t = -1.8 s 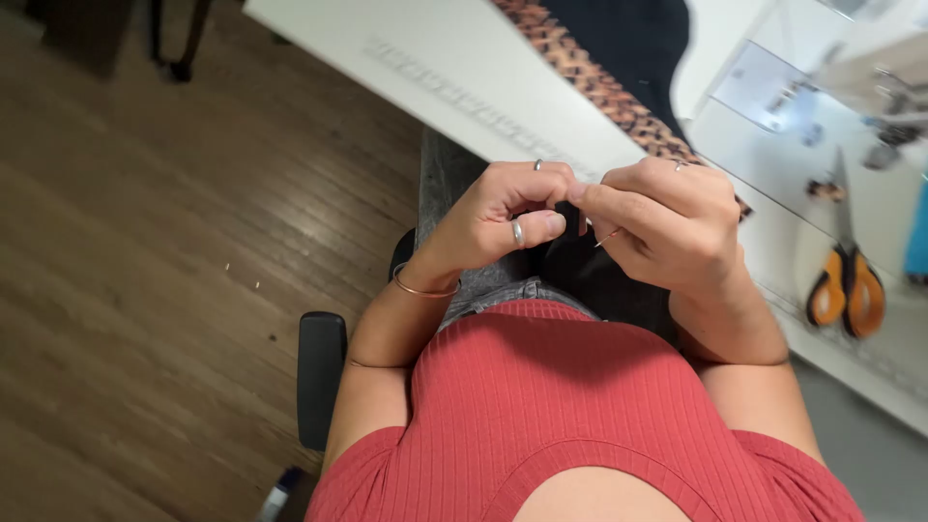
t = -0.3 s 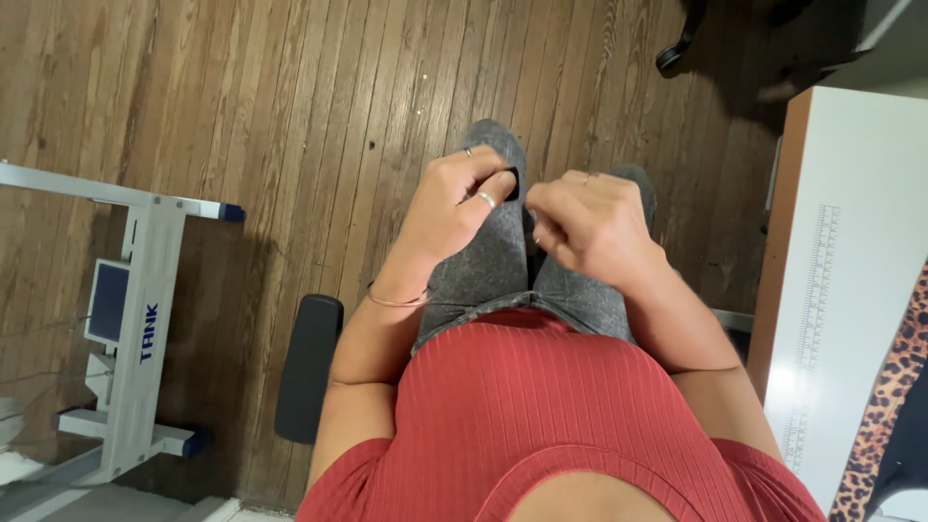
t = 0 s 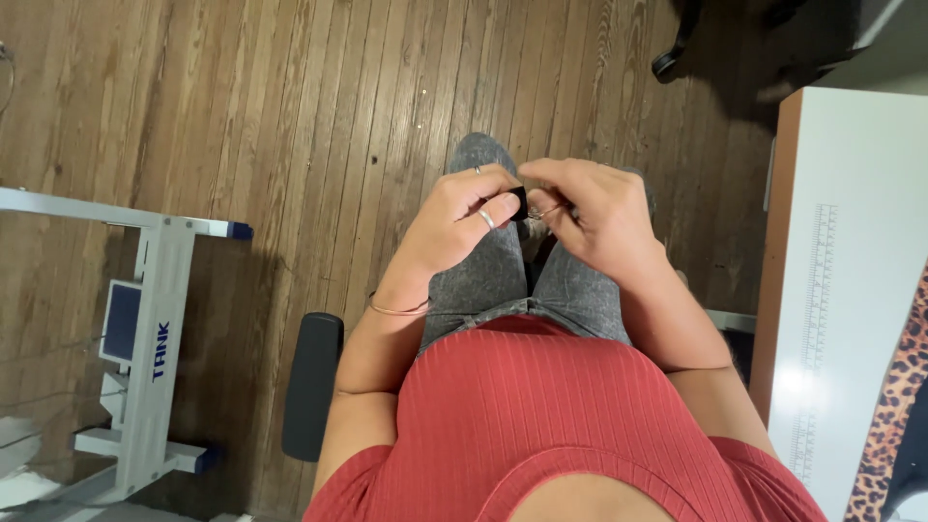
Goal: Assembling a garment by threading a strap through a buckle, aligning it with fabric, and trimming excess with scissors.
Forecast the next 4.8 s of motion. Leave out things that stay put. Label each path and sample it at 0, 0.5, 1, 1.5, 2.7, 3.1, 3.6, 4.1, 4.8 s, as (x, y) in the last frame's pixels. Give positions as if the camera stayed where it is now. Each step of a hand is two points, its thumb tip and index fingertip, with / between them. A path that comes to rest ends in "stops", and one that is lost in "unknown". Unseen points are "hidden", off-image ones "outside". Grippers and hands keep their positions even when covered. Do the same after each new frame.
small black fabric clasp piece: (518, 203) (529, 203) (507, 176) (494, 186) (745, 318) (841, 414) outside outside outside
green-handled seam ripper: (552, 210) (599, 184) hidden hidden (816, 356) (873, 472) outside outside outside
left hand: (516, 193)/(513, 215) (532, 194)/(524, 216) (509, 175)/(508, 188) (496, 185)/(493, 198) (752, 324)/(723, 331) (850, 420)/(803, 413) outside outside outside
right hand: (536, 189)/(526, 174) (582, 165)/(569, 160) (532, 163)/(504, 149) (498, 169)/(478, 148) (796, 329)/(793, 317) (861, 439)/(870, 452) outside outside outside

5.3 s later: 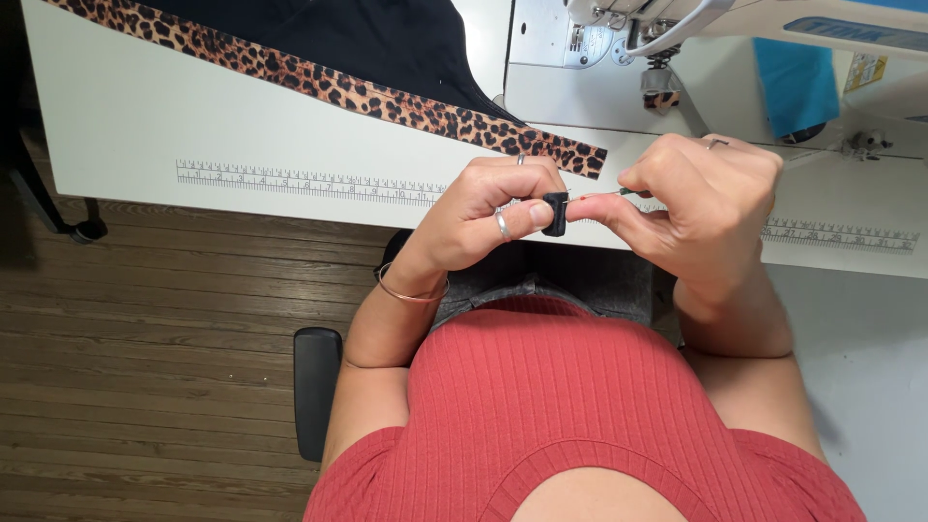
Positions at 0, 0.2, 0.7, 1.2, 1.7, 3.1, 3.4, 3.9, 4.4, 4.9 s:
small black fabric clasp piece: (557, 213) (559, 214) (568, 232) (567, 239) (550, 232) (540, 237) (544, 237) (551, 236) (548, 237) (555, 241)
green-handled seam ripper: (632, 190) (635, 192) (632, 201) (620, 208) (604, 205) (604, 201) (551, 218) (621, 228) (631, 188) (623, 203)
left hand: (552, 209)/(554, 230) (554, 209)/(555, 232) (564, 224)/(560, 246) (570, 233)/(556, 254) (550, 228)/(541, 249) (531, 232)/(535, 246) (547, 225)/(543, 247) (541, 233)/(536, 249) (540, 232)/(536, 249) (549, 235)/(546, 250)
right hand: (562, 211)/(647, 197) (568, 213)/(648, 196) (576, 225)/(636, 197) (577, 224)/(610, 203) (573, 212)/(584, 198) (554, 223)/(590, 195) (539, 235)/(551, 209) (571, 192)/(565, 197) (620, 218)/(617, 175) (564, 218)/(616, 206)

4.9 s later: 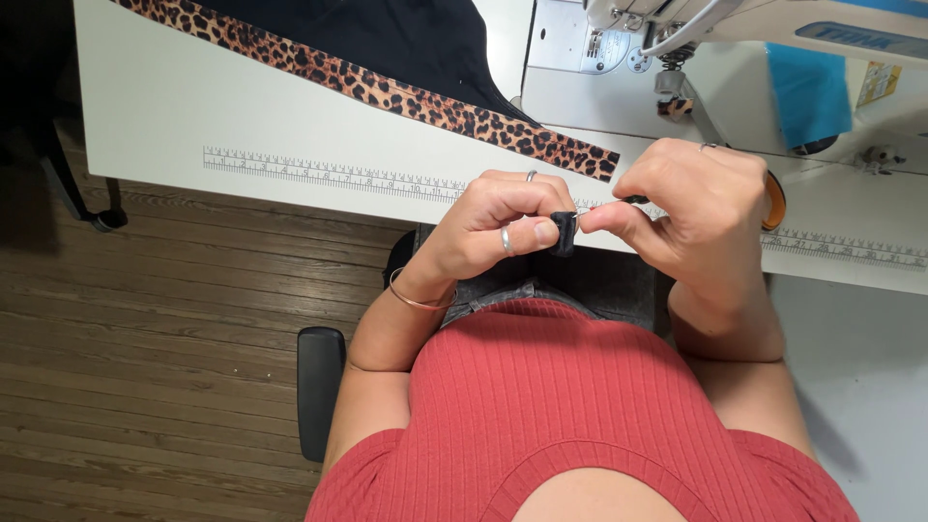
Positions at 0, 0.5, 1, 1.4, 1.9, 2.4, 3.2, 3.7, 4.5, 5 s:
small black fabric clasp piece: (564, 233) (566, 234) (536, 243) (417, 281) (220, 395) (165, 454) (126, 428) (121, 424) (144, 394) (159, 399)
green-handled seam ripper: (632, 200) (627, 200) (605, 227) (443, 271) (228, 363) (155, 398) (139, 393) (109, 414) (159, 374) (167, 393)
left hand: (559, 226)/(555, 243) (561, 229)/(560, 243) (534, 241)/(526, 261) (410, 280)/(414, 300) (208, 397)/(233, 417) (159, 455)/(187, 465) (125, 433)/(147, 427) (143, 413)/(159, 409) (163, 386)/(170, 380) (183, 378)/(182, 376)
right hand: (574, 212)/(625, 204) (573, 217)/(622, 203) (556, 207)/(554, 214) (430, 235)/(418, 247) (195, 361)/(203, 374) (147, 406)/(154, 415) (145, 437)/(123, 407) (122, 454)/(83, 439) (155, 407)/(112, 396) (160, 427)/(121, 419)

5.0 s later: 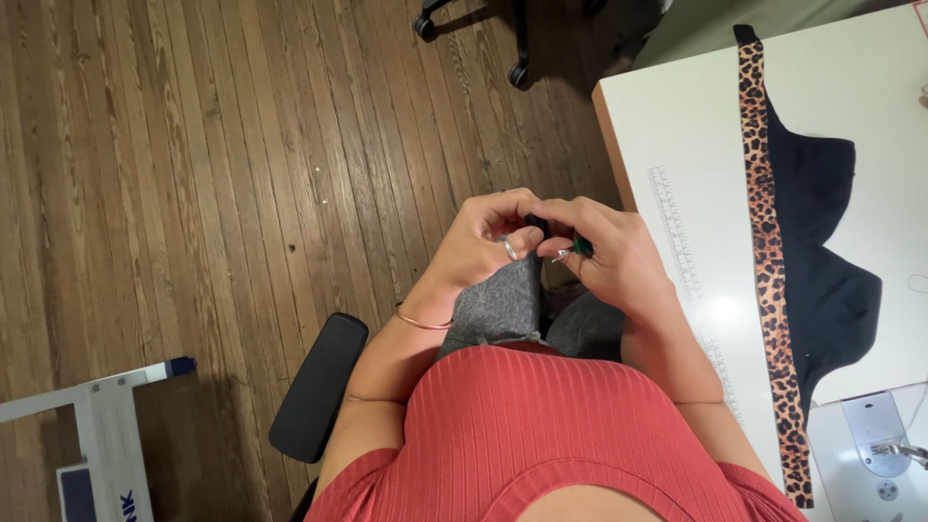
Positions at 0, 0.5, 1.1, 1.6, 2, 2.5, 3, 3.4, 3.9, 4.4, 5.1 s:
small black fabric clasp piece: (538, 226) (532, 230) (528, 231) (510, 217) (496, 212) (495, 207) (515, 208) (538, 213) (569, 219) (595, 242) (779, 346)
green-handled seam ripper: (580, 246) (575, 254) (570, 255) (548, 240) (532, 230) (533, 225) (550, 227) (609, 248) (627, 223) (627, 243) (817, 374)
left hand: (545, 233)/(546, 231) (547, 239)/(540, 244) (550, 243)/(538, 254) (531, 229)/(529, 226) (516, 220)/(513, 218) (516, 215)/(516, 208) (527, 212)/(535, 205) (589, 230)/(593, 225) (573, 225)/(576, 231) (601, 246)/(596, 251) (786, 348)/(757, 346)
right hand: (533, 243)/(533, 210) (535, 256)/(532, 214) (527, 254)/(521, 217) (510, 238)/(501, 201) (499, 231)/(484, 195) (499, 227)/(482, 190) (507, 226)/(495, 188) (567, 238)/(561, 205) (620, 215)/(610, 213) (616, 237)/(613, 239) (806, 352)/(790, 356)

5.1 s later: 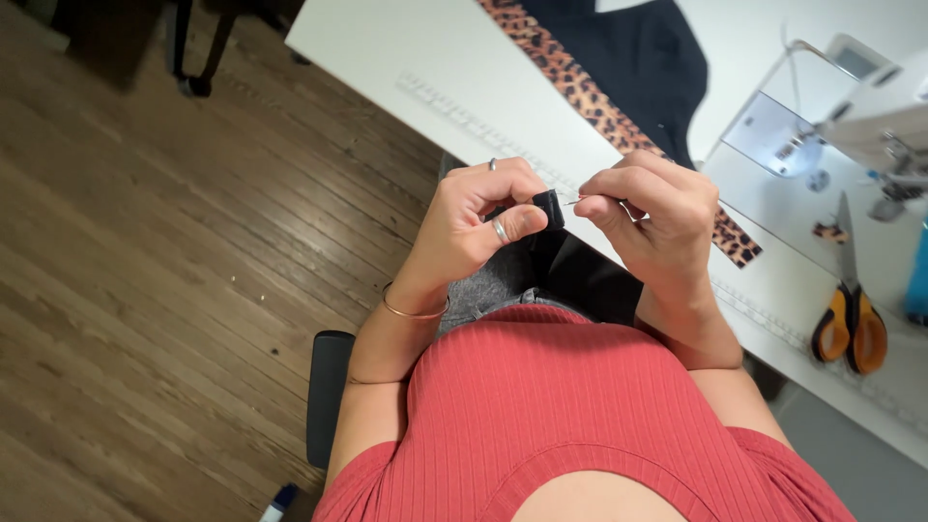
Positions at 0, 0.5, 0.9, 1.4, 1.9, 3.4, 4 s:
small black fabric clasp piece: (548, 210) (652, 220) (654, 226) (638, 229) (667, 249) (753, 208) (692, 200)
green-handled seam ripper: (606, 202) (696, 220) (692, 221) (670, 224) (691, 242) (815, 224) (734, 217)
left hand: (550, 212)/(536, 223) (656, 224)/(627, 235) (656, 224)/(627, 241) (637, 227)/(611, 244) (669, 246)/(641, 259) (752, 205)/(745, 213) (684, 191)/(692, 194)
right hand: (576, 194)/(580, 198) (688, 221)/(687, 207) (679, 222)/(691, 216) (661, 220)/(686, 228) (682, 244)/(691, 247) (781, 205)/(787, 170) (699, 204)/(692, 209)

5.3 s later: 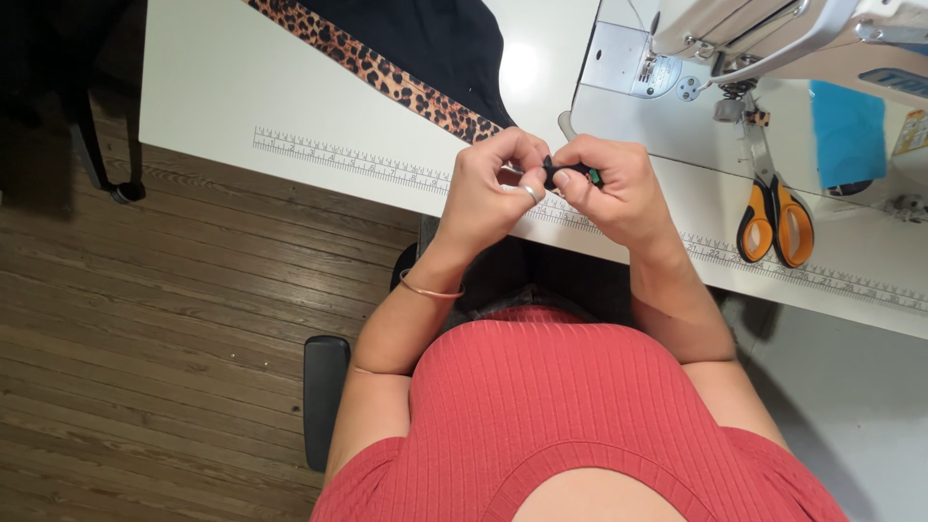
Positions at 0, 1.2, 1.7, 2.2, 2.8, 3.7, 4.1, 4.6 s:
small black fabric clasp piece: (550, 173) (549, 159) (549, 149) (559, 148) (564, 145) (567, 163) (578, 171) (551, 175)
green-handled seam ripper: (590, 175) hidden (576, 164) (573, 163) (578, 165) (578, 178) (612, 187) (603, 168)
left hand: (542, 171)/(537, 178) (540, 172)/(555, 151) (546, 167)/(555, 140) (552, 163)/(557, 137) (557, 164)/(560, 137) (554, 176)/(561, 152) (566, 189)/(574, 160) (525, 185)/(537, 184)
right hand: (559, 170)/(554, 180) (616, 142)/(591, 136) (592, 167)/(577, 172) (589, 164)/(580, 175) (589, 172)/(580, 168) (574, 191)/(578, 179) (576, 191)/(593, 165) (557, 173)/(546, 148)

